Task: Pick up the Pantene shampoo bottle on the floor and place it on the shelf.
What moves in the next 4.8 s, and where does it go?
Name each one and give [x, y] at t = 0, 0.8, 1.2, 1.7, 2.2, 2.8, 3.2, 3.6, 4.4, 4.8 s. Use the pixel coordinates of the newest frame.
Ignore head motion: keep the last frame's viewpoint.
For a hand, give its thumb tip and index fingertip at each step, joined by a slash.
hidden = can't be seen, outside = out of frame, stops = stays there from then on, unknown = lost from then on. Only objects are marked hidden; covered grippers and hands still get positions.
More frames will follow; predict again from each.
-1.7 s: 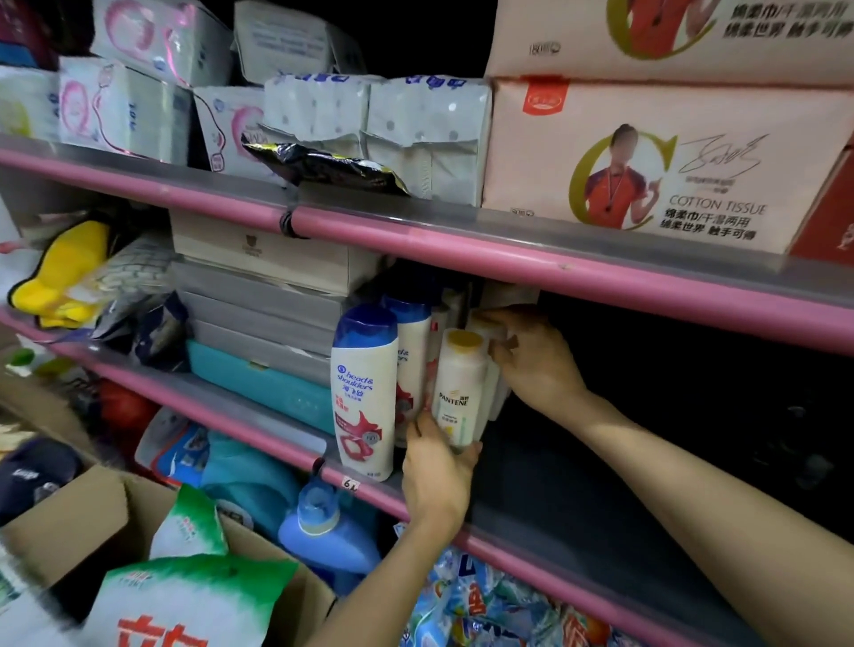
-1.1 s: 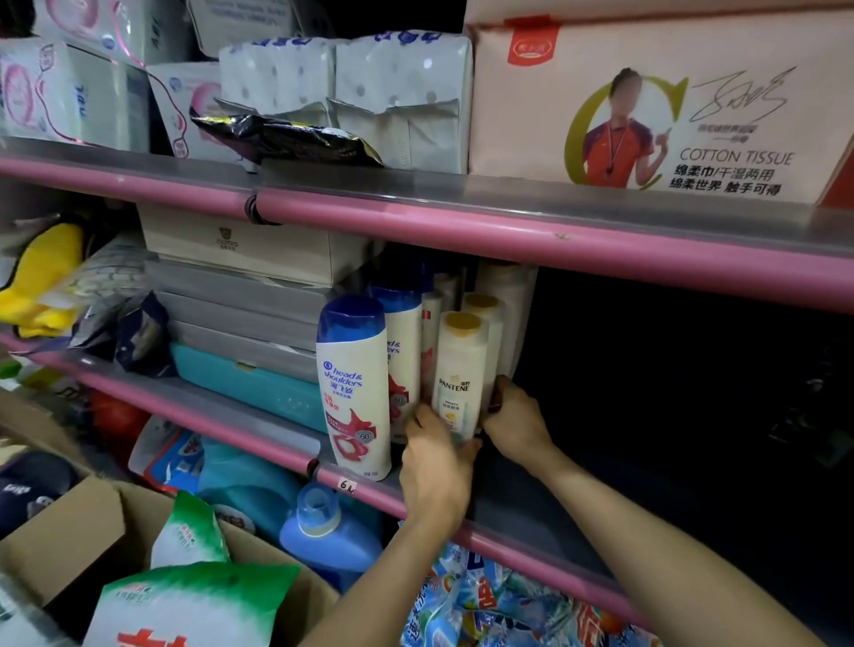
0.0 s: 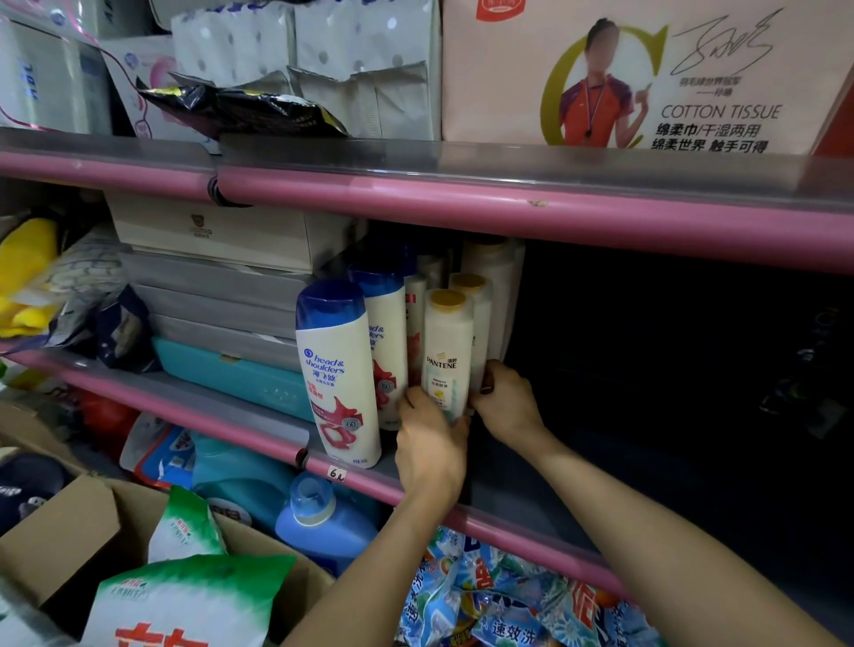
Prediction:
white gold-capped Pantene bottle: hidden hidden hidden outside outside outside outside [740, 545] [701, 492] [701, 492]
left hand: [467, 408]/[426, 399] [454, 436]/[425, 424] outside/[473, 618] outside outside outside outside outside outside outside
right hand: [461, 391]/[470, 378] [484, 418]/[497, 396] [515, 607]/[491, 585] outside outside outside outside outside outside outside

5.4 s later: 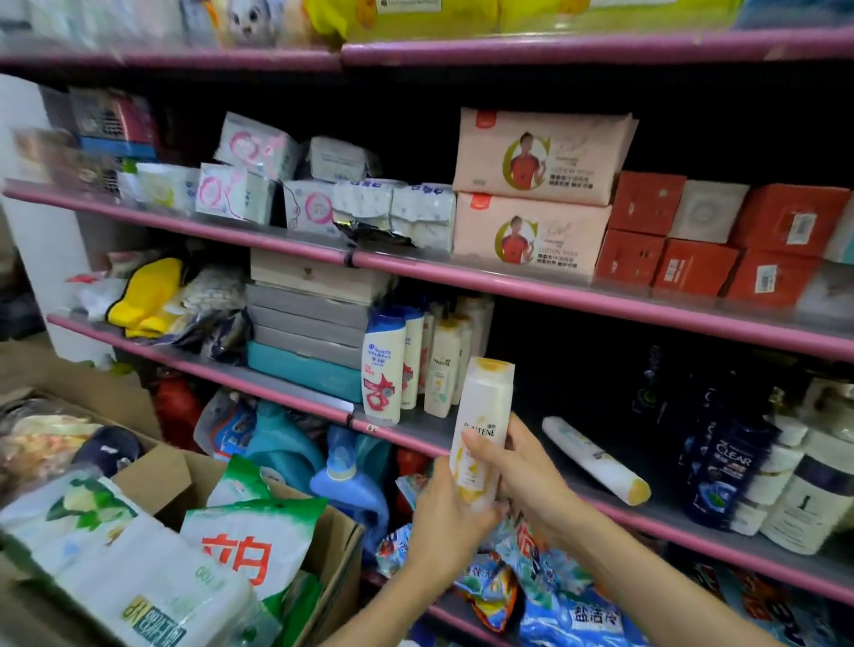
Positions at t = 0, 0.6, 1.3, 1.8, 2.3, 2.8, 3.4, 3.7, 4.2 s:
white Pantene bottle with yellow label: [480, 431] [439, 358] [427, 368] [428, 374] [429, 380] stops
white gold-capped Pantene bottle: [596, 460] [596, 460] [596, 460] [589, 457] [581, 454] [552, 463] [525, 487] [517, 479] [514, 468]
left hand: [510, 494]/[477, 464] [452, 400]/[423, 382] [437, 408]/[412, 400] [437, 415]/[412, 405] [437, 438]/[413, 418] [546, 489]/[526, 429] [529, 517]/[534, 469] [515, 510]/[527, 459] [509, 505]/[525, 455]
right hand: [463, 435]/[468, 415] [434, 346]/[446, 333] [421, 356]/[433, 344] [478, 380]/[484, 366] [586, 480]/[607, 449] [563, 478]/[566, 455] [611, 434]/[570, 455] [601, 439]/[561, 448] [585, 423]/[555, 434]

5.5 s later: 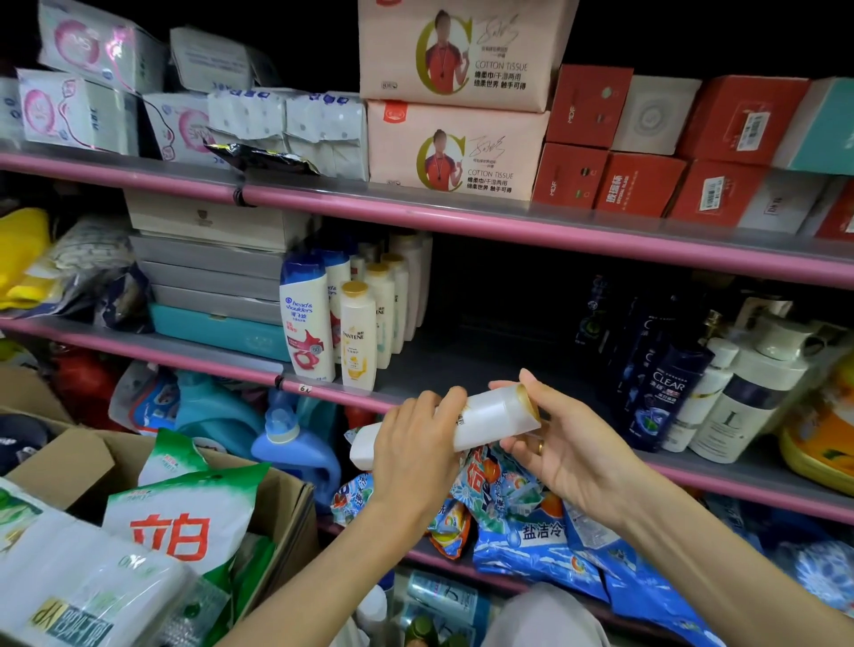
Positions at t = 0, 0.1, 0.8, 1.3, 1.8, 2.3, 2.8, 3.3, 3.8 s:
white gold-capped Pantene bottle: [450, 426] [448, 420] [431, 330] [396, 331] [392, 330] [384, 318] [382, 316] [378, 300] [378, 300]
left hand: [444, 468]/[454, 414] [445, 467]/[451, 415] [446, 378]/[417, 362] [380, 366]/[337, 346] [376, 365]/[345, 355] [376, 368]/[347, 354] [376, 365]/[345, 354] [383, 368]/[346, 357] [384, 367]/[351, 359]
right hand: [521, 371]/[485, 388] [516, 365]/[482, 384] [410, 317]/[437, 299] [387, 319]/[395, 297] [380, 370]/[384, 348] [373, 366]/[382, 344] [383, 371]/[388, 350] [395, 275]/[388, 247] [390, 278]/[387, 250]

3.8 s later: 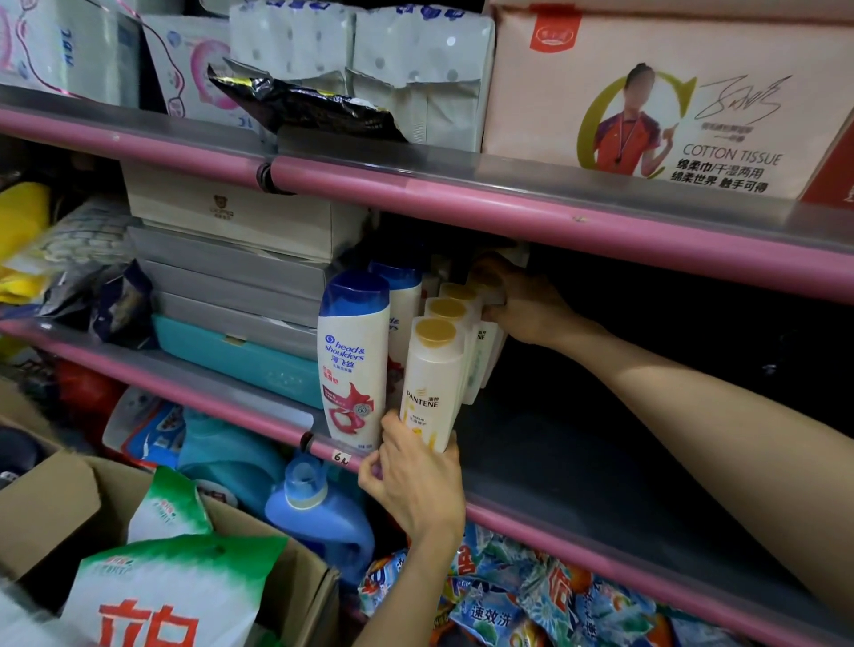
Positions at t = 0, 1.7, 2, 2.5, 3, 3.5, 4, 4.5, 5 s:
white gold-capped Pantene bottle: [467, 310] [476, 344] [477, 340] [477, 334] [477, 329] [476, 332] [473, 341] stops
right hand: [474, 309]/[470, 267] [462, 337]/[419, 289] [451, 334]/[425, 290] [452, 335]/[427, 293] [462, 297]/[447, 269] [465, 295]/[465, 282] [434, 309]/[434, 296] [456, 289]/[449, 295] [476, 405]/[466, 391]

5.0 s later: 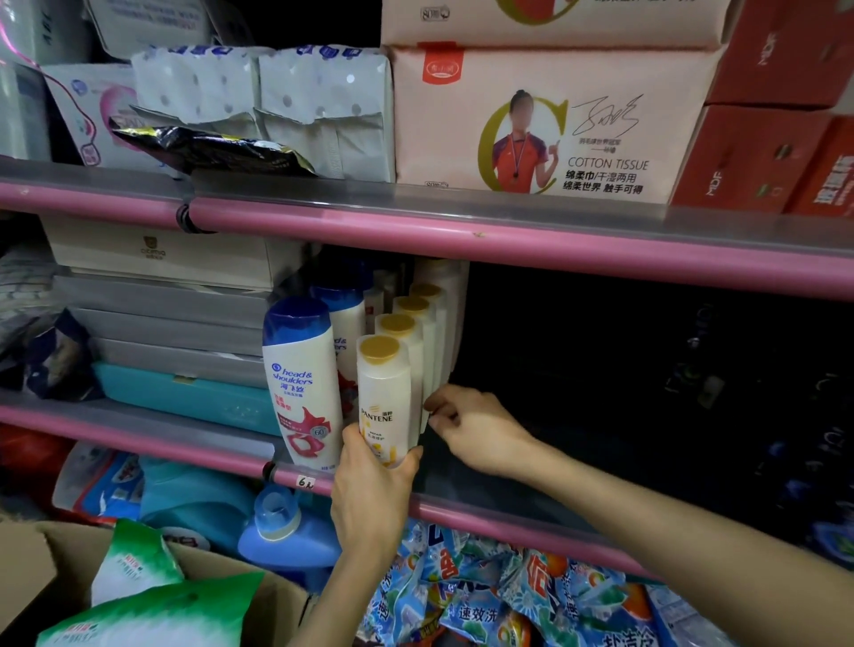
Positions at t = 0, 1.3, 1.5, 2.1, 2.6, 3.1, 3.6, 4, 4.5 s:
orange shampoo bottle: hidden hidden hidden outside outside outside outside outside [699, 525]
left hand: [421, 444]/[376, 433] [423, 446]/[380, 431] [430, 450]/[389, 433] [389, 497]/[354, 470] outside outside outside outside [499, 592]/[468, 560]
right hand: [431, 412]/[422, 399] [451, 362]/[450, 342] [458, 295]/[447, 266] [475, 414]/[463, 393] outside outside outside outside [843, 574]/[814, 567]

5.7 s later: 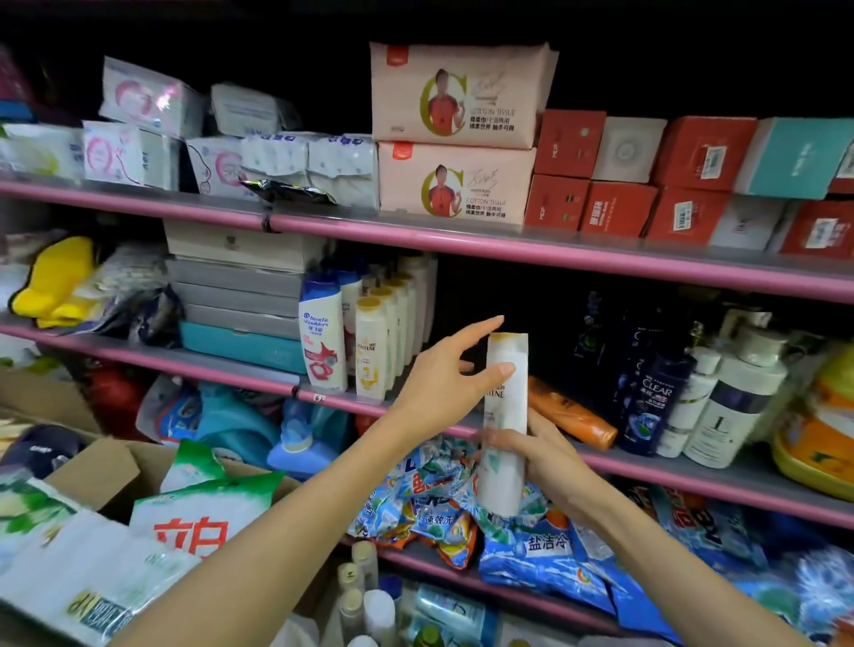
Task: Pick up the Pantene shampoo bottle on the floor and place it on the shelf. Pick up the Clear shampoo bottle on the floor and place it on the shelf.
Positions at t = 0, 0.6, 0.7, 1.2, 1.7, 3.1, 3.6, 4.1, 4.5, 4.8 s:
white Pantene bottle with teal label: [504, 424] [487, 390] [479, 376] [420, 359] [419, 356] [422, 389] stops
white Clear bottle with pink label: hidden hidden hidden hidden hidden hidden outside [359, 614] [391, 509] [468, 399]
white Clear bottle with green label: [380, 618] [380, 618] [380, 618] hidden hidden [377, 611] [377, 620] [416, 593] [501, 496] [575, 402]
left hand: [512, 363]/[502, 309] [478, 394]/[435, 351] [473, 395]/[434, 366] [427, 400]/[404, 389] [428, 393]/[399, 394] outside/[352, 621] outside/[363, 637] [360, 610]/[344, 604] [397, 481]/[385, 473] [469, 355]/[457, 357]
right hand: [478, 435]/[480, 398] [466, 408]/[472, 366] [457, 395]/[468, 350] [407, 368]/[415, 335] [406, 369]/[414, 338] [389, 618]/[375, 582] [381, 620]/[373, 586] [415, 592]/[424, 555] [530, 473]/[542, 462] [619, 401]/[630, 406]

